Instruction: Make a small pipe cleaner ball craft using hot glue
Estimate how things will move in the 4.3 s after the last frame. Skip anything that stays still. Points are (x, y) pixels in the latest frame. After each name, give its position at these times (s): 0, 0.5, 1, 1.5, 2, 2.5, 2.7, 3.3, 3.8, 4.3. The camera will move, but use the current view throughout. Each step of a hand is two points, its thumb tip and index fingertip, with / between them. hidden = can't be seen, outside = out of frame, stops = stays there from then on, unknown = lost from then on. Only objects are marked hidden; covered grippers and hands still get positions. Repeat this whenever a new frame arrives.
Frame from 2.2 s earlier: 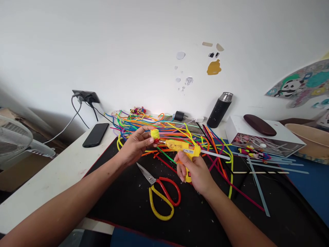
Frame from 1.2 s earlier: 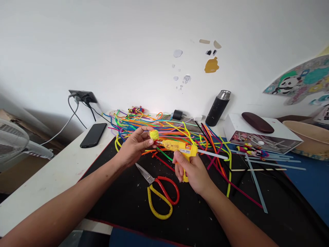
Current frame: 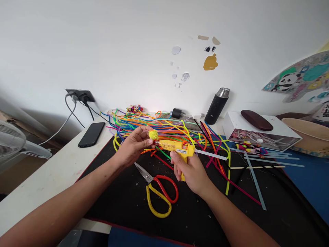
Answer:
yellow and red pipe cleaner ball: (153, 136) (153, 136) (153, 135) (152, 135) (153, 135) (152, 135) (151, 134) (159, 142) (165, 147) (166, 148)
left hand: (154, 140)/(151, 132) (154, 140)/(151, 132) (154, 139)/(151, 131) (153, 140)/(151, 131) (153, 140)/(150, 131) (152, 139)/(150, 131) (152, 138)/(149, 130) (162, 147)/(158, 138) (167, 153)/(162, 142) (168, 154)/(164, 144)
right hand: (170, 150)/(172, 162) (170, 150)/(172, 162) (171, 150)/(172, 163) (171, 150)/(176, 165) (171, 150)/(174, 162) (171, 151)/(171, 160) (172, 149)/(173, 161) (171, 147)/(173, 153) (169, 150)/(172, 153) (168, 151)/(169, 155)

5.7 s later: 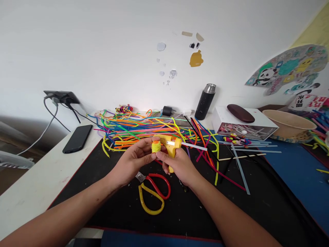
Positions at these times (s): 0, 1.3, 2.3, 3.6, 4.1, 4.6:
left hand: (157, 156)/(161, 141) (159, 153)/(155, 145) (159, 156)/(155, 146) stops
right hand: (155, 152)/(157, 153) (160, 145)/(165, 154) (159, 147)/(163, 154) stops

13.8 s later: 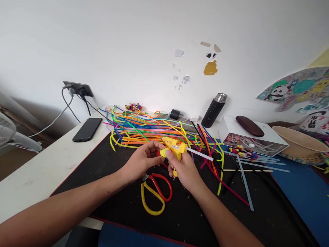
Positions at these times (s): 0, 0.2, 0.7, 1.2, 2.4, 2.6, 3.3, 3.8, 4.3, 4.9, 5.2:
yellow and red pipe cleaner ball: (164, 152) (164, 151) (164, 150) (165, 150) (166, 149) (166, 150) (167, 150) (165, 151) (165, 151) (137, 106) (144, 97)
yellow hot glue gun: (176, 148) (177, 148) (178, 147) (178, 147) (179, 146) (179, 145) (179, 147) (178, 147) (177, 148) (149, 170) (135, 168)
left hand: (169, 160)/(164, 151) (167, 158)/(164, 149) (168, 157)/(167, 146) (166, 153)/(168, 146) (166, 153)/(167, 147) (167, 154)/(168, 147) (166, 153)/(168, 146) (167, 153)/(169, 148) (167, 153)/(166, 148) (136, 106)/(137, 102) (141, 100)/(144, 94)
right hand: (165, 149)/(166, 154) (166, 149)/(166, 153) (166, 148)/(167, 154) (168, 147)/(170, 157) (171, 145)/(173, 158) (171, 145)/(174, 159) (171, 146)/(171, 155) (169, 147)/(168, 155) (169, 146)/(169, 156) (145, 174)/(151, 171) (133, 174)/(139, 167)

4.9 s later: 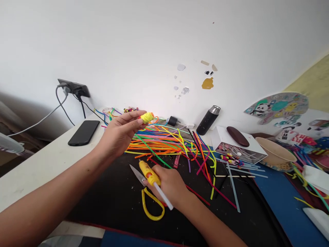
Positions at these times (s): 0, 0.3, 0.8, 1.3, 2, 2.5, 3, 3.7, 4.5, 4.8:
yellow and red pipe cleaner ball: (147, 118) (154, 110) (156, 116) (159, 123) (159, 129) (166, 138) (112, 99) (131, 107) (146, 127) (150, 136)
yellow hot glue gun: (150, 176) (135, 174) (120, 181) (121, 181) (121, 181) (121, 181) (121, 181) (118, 180) (167, 149) (180, 143)
red pipe cleaner: (191, 190) (191, 190) (191, 190) (191, 190) (180, 165) (173, 162) (121, 124) (134, 133) (144, 141) (144, 147)
left hand: (147, 119)/(147, 114) (152, 113)/(153, 107) (156, 122)/(157, 112) (159, 128)/(160, 119) (158, 134)/(159, 128) (166, 141)/(169, 138) (112, 102)/(121, 96) (126, 111)/(136, 108) (142, 131)/(151, 125) (148, 140)/(157, 137)
right hand: (146, 180)/(152, 177) (134, 179)/(140, 173) (121, 184)/(130, 170) (155, 174)/(160, 169) (172, 141)/(172, 150) (167, 140)/(166, 151) (136, 170)/(139, 169) (115, 192)/(125, 179) (169, 146)/(162, 154) (178, 141)/(171, 148)

